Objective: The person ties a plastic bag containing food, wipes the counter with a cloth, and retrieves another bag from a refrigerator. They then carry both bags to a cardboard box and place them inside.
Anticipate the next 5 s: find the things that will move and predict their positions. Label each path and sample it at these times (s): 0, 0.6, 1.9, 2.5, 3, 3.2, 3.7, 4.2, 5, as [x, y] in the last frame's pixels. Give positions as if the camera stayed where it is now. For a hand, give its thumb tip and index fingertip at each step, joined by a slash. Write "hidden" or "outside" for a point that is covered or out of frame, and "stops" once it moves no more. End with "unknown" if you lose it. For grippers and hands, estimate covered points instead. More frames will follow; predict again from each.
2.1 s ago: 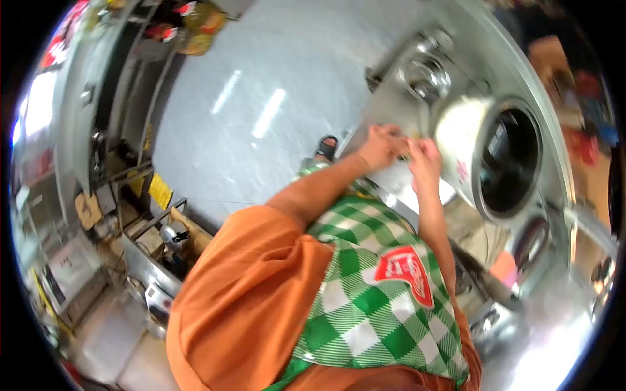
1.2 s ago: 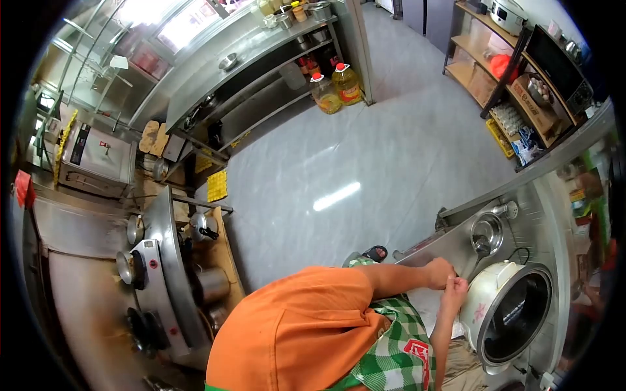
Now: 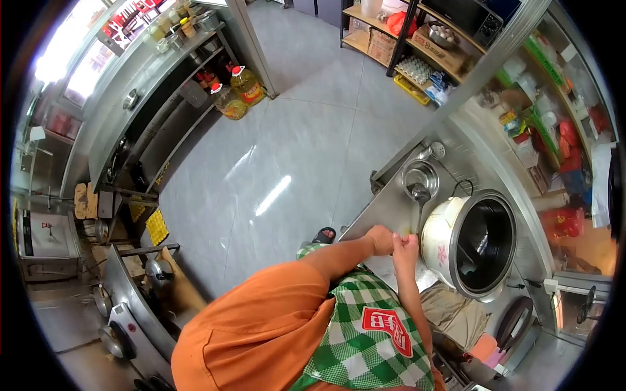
small plastic bag of dark liquid: [403, 239] [398, 247] [454, 217] [457, 215] [458, 217] [458, 217] [455, 213] [457, 219] [455, 219]
left hand: [392, 247]/[388, 245] [397, 253]/[395, 241] [451, 191]/[461, 205] [455, 184]/[463, 200] [455, 191]/[464, 202] [456, 190]/[461, 202] [455, 192]/[461, 202] stops
right hand: [395, 235]/[401, 242] [406, 233]/[411, 236] [514, 202]/[496, 203] stops

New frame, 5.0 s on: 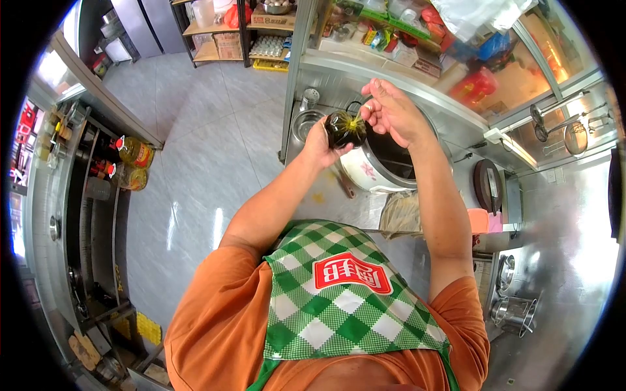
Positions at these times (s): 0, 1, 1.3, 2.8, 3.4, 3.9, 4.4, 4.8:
small plastic bag of dark liquid: [345, 129] [357, 105] [356, 115] [465, 198] [456, 254] [475, 250] [466, 260] [471, 245]
stained beige cloth: [400, 213] [400, 213] [400, 213] [400, 213] [400, 213] [399, 203] [375, 211] [339, 216]
left hand: [332, 114]/[345, 117] [315, 109]/[343, 125] [329, 109]/[321, 122] [465, 6]/[439, 2] [396, 222]/[407, 215] [409, 216]/[414, 199] [373, 231]/[383, 218] [334, 234]/[341, 217]
right hand: [374, 79]/[364, 93] [409, 47]/[392, 59] [404, 63]/[395, 76] [533, 203]/[513, 187] [503, 270]/[493, 262] [504, 267]/[493, 263] [508, 270]/[496, 261] [510, 267]/[498, 256]

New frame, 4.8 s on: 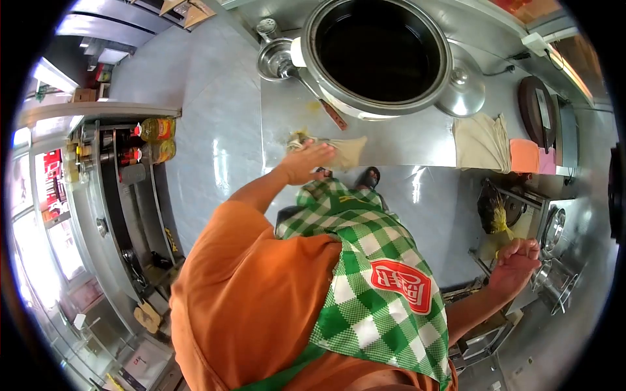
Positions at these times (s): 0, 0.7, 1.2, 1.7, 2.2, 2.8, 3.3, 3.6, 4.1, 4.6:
small plastic bag of dark liquid: [493, 210] [475, 211] [473, 204] [471, 208] [478, 214] [488, 200] [474, 188] [452, 163] [416, 131] [422, 134]
stained beige cloth: [331, 152] [318, 134] [322, 135] [333, 139] [347, 151] [402, 139] [408, 140] stops
left hand: [323, 175]/[332, 154] [332, 104]/[319, 82] [350, 121]/[346, 101] [362, 154]/[364, 130] [379, 169]/[385, 145] [429, 160]/[436, 135] [413, 165]/[410, 150] [406, 132]/[398, 155] [386, 161]/[381, 141] [367, 177]/[380, 152]
right hand: [541, 267]/[530, 239] [531, 258]/[520, 233] [532, 244]/[519, 224] [536, 247]/[524, 224] [537, 255]/[528, 233] [549, 241]/[536, 220] [529, 207]/[516, 199] [495, 162]/[487, 164] [443, 119]/[435, 128] [451, 131]/[449, 133]

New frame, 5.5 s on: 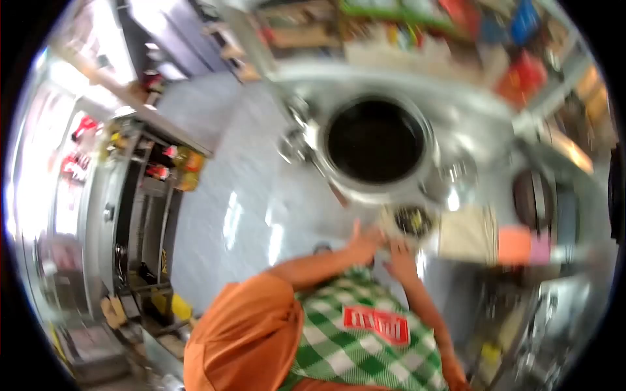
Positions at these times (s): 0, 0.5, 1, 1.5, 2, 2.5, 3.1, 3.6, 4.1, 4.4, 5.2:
clear plastic bag: hidden hidden outside outside [216, 38] [284, 177] [362, 235] [375, 239] [378, 241] [376, 240] [382, 247]
left hand: [371, 251]/[382, 236] [203, 44]/[190, 26] outside outside [193, 44]/[194, 39] [274, 155]/[284, 150] [337, 212]/[335, 206] [376, 239]/[372, 241] [377, 248]/[379, 233] [363, 235]/[366, 222] [377, 233]/[382, 224]
right hand: [387, 264]/[394, 237] [292, 68]/[304, 54] [189, 43]/[199, 20] [173, 24]/outside [203, 26]/outside [304, 176]/[303, 154] [376, 254]/[381, 257] [374, 249]/[380, 249] [368, 249]/[377, 252] [388, 250]/[394, 260] [388, 259]/[402, 241]

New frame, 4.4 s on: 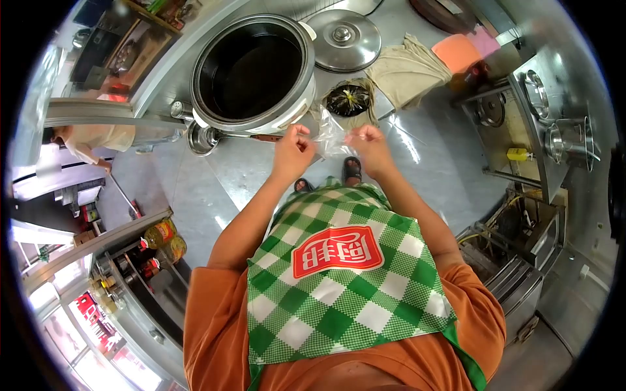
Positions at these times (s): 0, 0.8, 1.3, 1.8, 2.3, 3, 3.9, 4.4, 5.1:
small plastic bag of dark liquid: [348, 100] [348, 100] [348, 100] [348, 100] [343, 102] [356, 85] [340, 129] [335, 120] [339, 118]
clear plastic bag: [329, 139] [337, 139] [340, 145] [338, 131] [339, 130] [346, 119] [342, 134] [333, 131] [334, 121]
left hand: [314, 145]/[306, 133] [321, 131]/[317, 121] [322, 129]/[316, 131] [315, 129]/[306, 134] [320, 123]/[316, 131] [325, 105]/[330, 110] [331, 122]/[334, 125] [322, 104]/[327, 108] [306, 108]/[310, 110]
right hand: [347, 137]/[359, 140] [353, 143]/[348, 118] [364, 142]/[363, 129] [362, 121]/[362, 116] [349, 92]/[352, 90] [382, 71]/[377, 72] [351, 119]/[351, 119] [349, 133]/[351, 124] [356, 125]/[353, 110]

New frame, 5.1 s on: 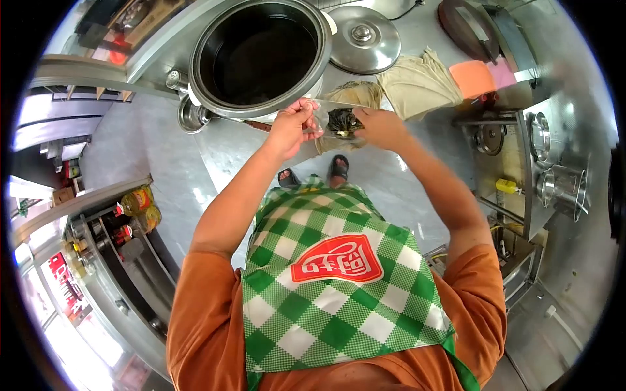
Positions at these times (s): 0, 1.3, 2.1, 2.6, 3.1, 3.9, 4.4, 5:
small plastic bag of dark liquid: [342, 121] [332, 124] [334, 122] [333, 127] [306, 146] [214, 186] [205, 180] [212, 179]
clear plastic bag: [337, 124] [331, 134] [344, 137] [347, 136] [320, 152] [226, 184] [215, 176] [221, 174]
left hand: [312, 105]/[316, 108] [320, 112]/[321, 117] [284, 123]/[301, 134] [320, 98]/[346, 104] [288, 114]/[307, 116] [205, 171]/[216, 170] [195, 165]/[205, 171] [195, 161]/[199, 158]
right hand: [359, 133]/[359, 116] [344, 124]/[347, 123] [347, 118]/[348, 120] [351, 129]/[350, 125] [316, 147]/[314, 145] [215, 178]/[210, 177] [209, 174]/[206, 172] [218, 167]/[219, 165]

